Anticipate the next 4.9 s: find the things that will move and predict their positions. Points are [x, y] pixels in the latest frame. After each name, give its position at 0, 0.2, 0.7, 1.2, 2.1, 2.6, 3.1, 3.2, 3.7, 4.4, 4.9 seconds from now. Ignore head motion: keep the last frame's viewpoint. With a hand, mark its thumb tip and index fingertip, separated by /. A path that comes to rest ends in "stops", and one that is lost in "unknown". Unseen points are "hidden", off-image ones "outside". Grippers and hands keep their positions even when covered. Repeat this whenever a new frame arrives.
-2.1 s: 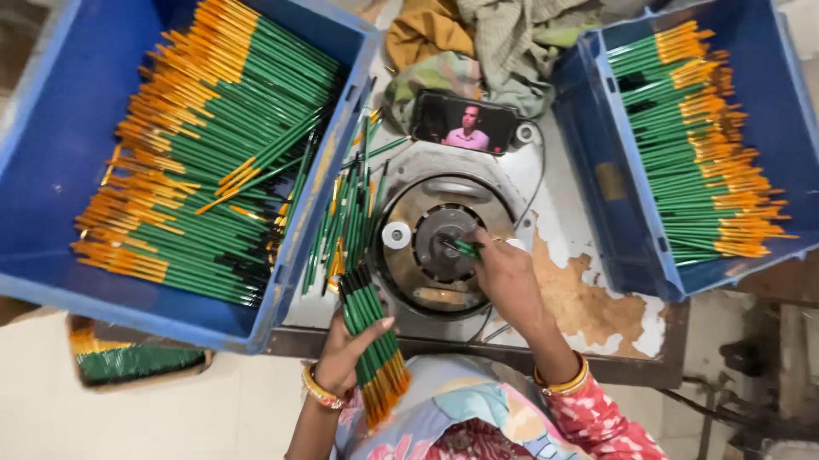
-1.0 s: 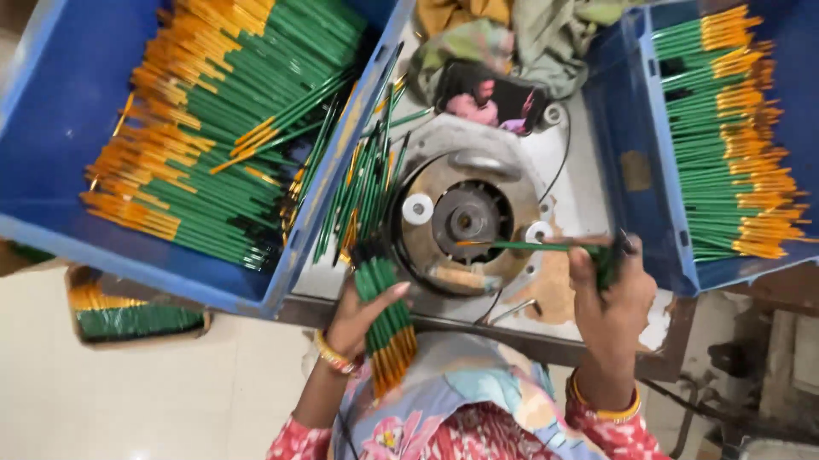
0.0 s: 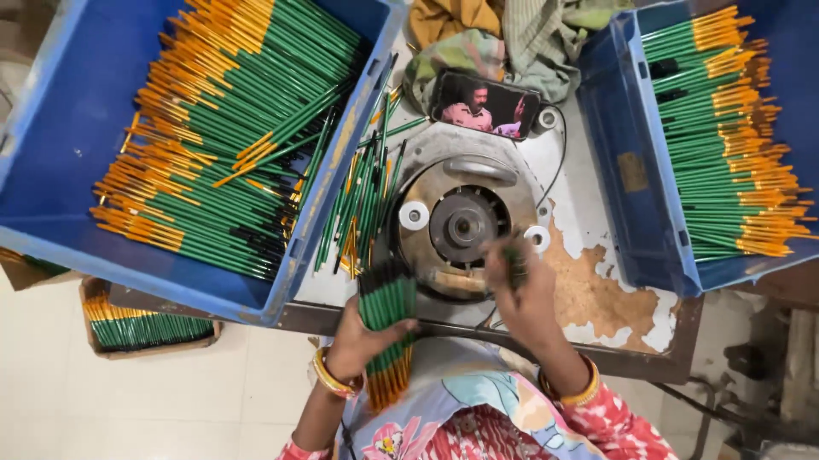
bundle of green paintbrushes with orange tips: [386, 330] [396, 329] [383, 333] [383, 338] [362, 338] [387, 346] [380, 333] [376, 333] [381, 340] [385, 328] [380, 327]
small bunch of green paintbrushes: [514, 262] [472, 300] [483, 248] [492, 252] [435, 269] [534, 265] [489, 246] [489, 244] [495, 240] [492, 248] [482, 246]
left hand: [409, 327]/[406, 309] [425, 335]/[420, 295] [400, 307]/[396, 296] [405, 321]/[402, 306] [375, 318]/[372, 305] [414, 334]/[410, 319] [392, 307]/[391, 294] [386, 307]/[386, 292] [402, 325]/[399, 306] [397, 309]/[389, 293] [397, 312]/[393, 300]
right hand: [493, 247]/[494, 236] [458, 312]/[462, 295] [487, 262]/[486, 233] [487, 265]/[482, 241] [417, 276]/[434, 256] [515, 272]/[511, 258] [492, 255]/[489, 230] [489, 257]/[487, 235] [485, 253]/[484, 233] [495, 256]/[495, 233] [480, 256]/[486, 232]

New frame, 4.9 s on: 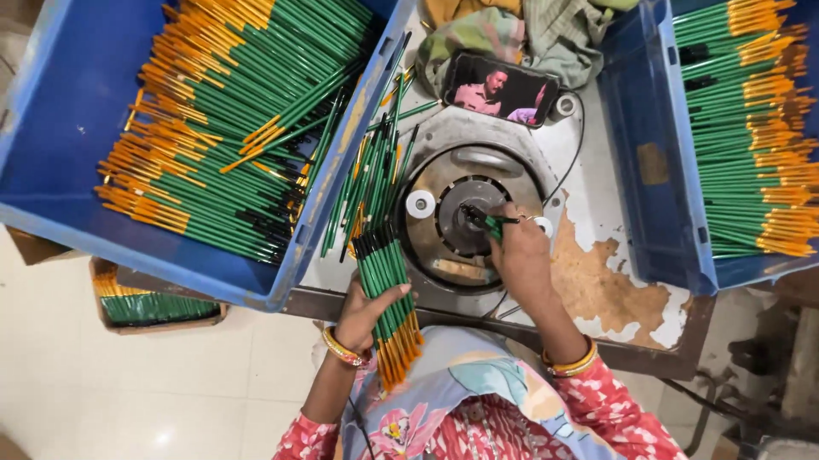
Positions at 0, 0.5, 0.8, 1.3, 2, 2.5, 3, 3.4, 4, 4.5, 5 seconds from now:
bundle of green paintbrushes with orange tips: [386, 304] [402, 307] [393, 302] [388, 307] [390, 312] [388, 310] [400, 317] [391, 313] [387, 307] [409, 311] [391, 309]
small bunch of green paintbrushes: [493, 225] [506, 277] [501, 228] [493, 229] [600, 258] [494, 233] [493, 282] [578, 255] [494, 233] [474, 295] [505, 231]
left hand: [404, 290]/[399, 277] [431, 308]/[429, 287] [410, 283]/[407, 274] [407, 287]/[403, 280] [405, 293]/[399, 264] [400, 288]/[397, 271] [426, 316]/[423, 294] [405, 292]/[402, 266] [403, 287]/[398, 271] [437, 322]/[435, 291] [411, 291]/[408, 280]
right hand: [490, 236]/[498, 211] [477, 295]/[491, 277] [505, 241]/[512, 207] [490, 239]/[496, 216] [566, 235]/[577, 232] [494, 243]/[499, 217] [469, 272]/[480, 254] [556, 238]/[566, 227] [489, 243]/[502, 212] [455, 313]/[453, 288] [505, 245]/[505, 216]

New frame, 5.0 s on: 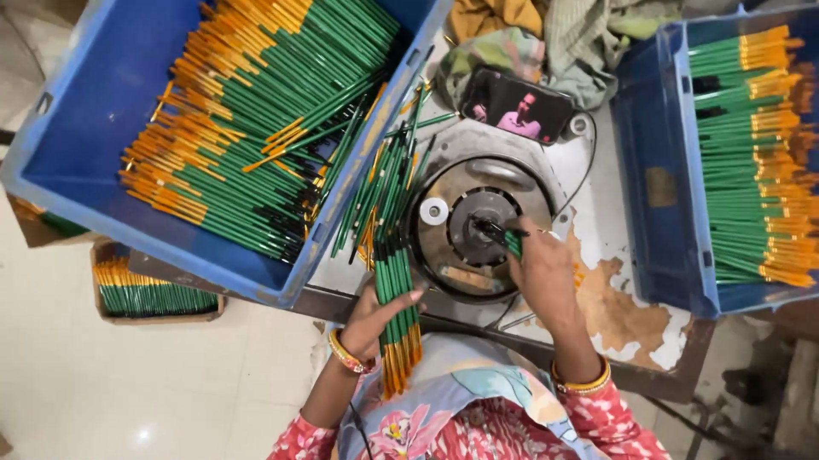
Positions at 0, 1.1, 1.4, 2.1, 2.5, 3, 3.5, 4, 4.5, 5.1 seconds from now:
bundle of green paintbrushes with orange tips: [395, 313] [399, 315] [395, 310] [409, 311] [397, 312] [395, 309] [416, 311] [404, 317] [397, 320] [396, 324]
small bunch of green paintbrushes: [511, 240] [574, 272] [506, 248] [472, 302] [559, 259] [505, 245] [477, 306] [511, 244] [499, 237] [593, 253]
left hand: [415, 296]/[412, 284] [416, 301]/[416, 276] [413, 291]/[409, 276] [438, 323]/[431, 298] [414, 296]/[414, 275] [408, 283]/[404, 275] [443, 325]/[438, 298] [422, 306]/[421, 283] [414, 303]/[415, 286] [410, 296]/[413, 273]
right hand: [510, 254]/[512, 226] [554, 257]/[566, 243] [508, 262]/[517, 225] [468, 317]/[468, 292] [547, 267]/[559, 241] [502, 254]/[509, 230] [467, 311]/[473, 279] [505, 255]/[505, 230] [496, 244]/[508, 218] [551, 247]/[572, 243]

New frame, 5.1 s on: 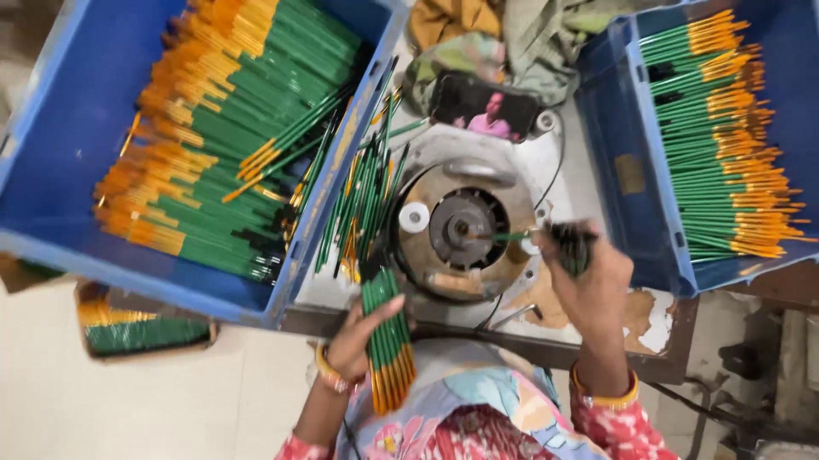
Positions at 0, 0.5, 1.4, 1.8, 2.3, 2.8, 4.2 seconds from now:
bundle of green paintbrushes with orange tips: [386, 332] [384, 323] [318, 324] [350, 318] [263, 138] hidden hidden
small bunch of green paintbrushes: [572, 249] [489, 249] [589, 233] [693, 199] hidden hidden hidden
left hand: [398, 304]/[402, 280] [401, 299]/[395, 286] [336, 307]/[324, 282] [371, 306]/[360, 277] [299, 136]/[248, 83] [279, 118]/[313, 47] [264, 215]/[262, 174]
right hand: [532, 247]/[551, 241] [487, 260]/[492, 228] [585, 238]/[580, 213] [651, 208]/[658, 173] [736, 268]/[735, 266] [728, 248]/[732, 253] [722, 254]/[725, 250]

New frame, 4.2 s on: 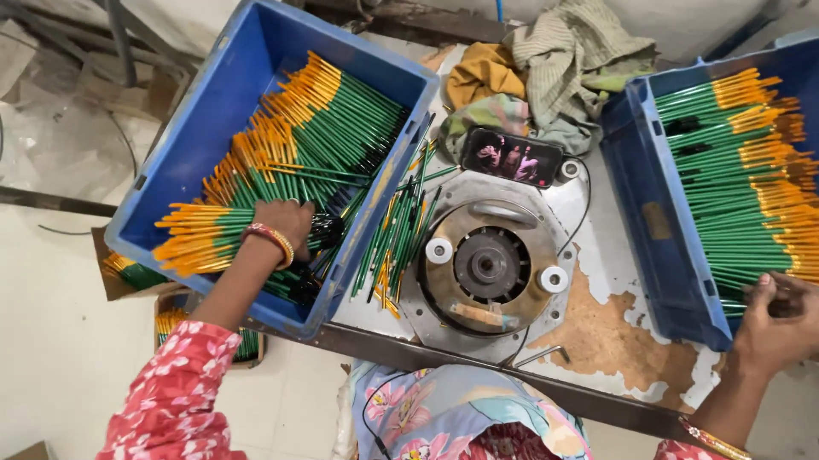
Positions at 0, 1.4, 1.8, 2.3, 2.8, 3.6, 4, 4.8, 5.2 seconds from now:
thick bundle of green paintbrushes with orange tips: [246, 233] [263, 135] [243, 169] [245, 236] [405, 289] [441, 351] [394, 358] [407, 356] [416, 354]
small bunch of green paintbrushes: hidden hidden hidden hidden hidden hidden [541, 247] [506, 263] [519, 304]
left hand: [302, 251]/[303, 217] [294, 125]/[235, 86] [258, 146]/[193, 131] [165, 204]/[180, 191] [376, 262]/[377, 218] [461, 341]/[445, 289] [405, 320]/[404, 293] [422, 325]/[417, 305] [439, 339]/[430, 301]
right hand: [763, 294]/[767, 290] [765, 282]/[752, 277] [759, 294]/[744, 292] unknown

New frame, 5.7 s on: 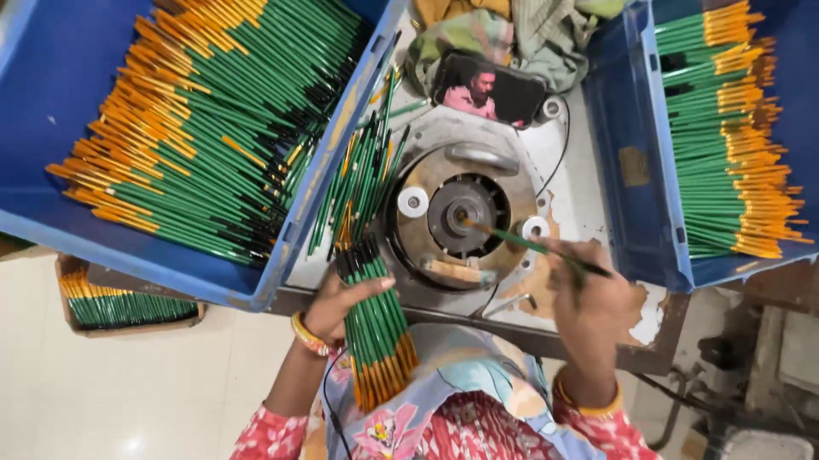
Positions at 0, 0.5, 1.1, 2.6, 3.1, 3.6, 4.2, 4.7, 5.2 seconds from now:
thick bundle of green paintbrushes with orange tips: [372, 325] [377, 323] [392, 324] [371, 321] [377, 325] [381, 322] [374, 326] [383, 330] [371, 324]
small bunch of green paintbrushes: [563, 259] [483, 223] [485, 225] [482, 223] [479, 224] [527, 254] [480, 229] [509, 255] [580, 245]
left hand: [384, 280]/[376, 255] [392, 292]/[382, 254] [421, 305]/[403, 263] [387, 290]/[379, 258] [393, 294]/[383, 257] [406, 302]/[396, 263] [389, 292]/[378, 254] [409, 303]/[395, 260] [389, 287]/[375, 242]
right hand: [541, 241]/[540, 239] [477, 230]/[484, 219] [481, 225]/[483, 216] [488, 236]/[486, 217] [485, 236]/[487, 217] [502, 273]/[502, 258] [481, 239]/[484, 218] [477, 256]/[477, 239] [547, 231]/[553, 228]

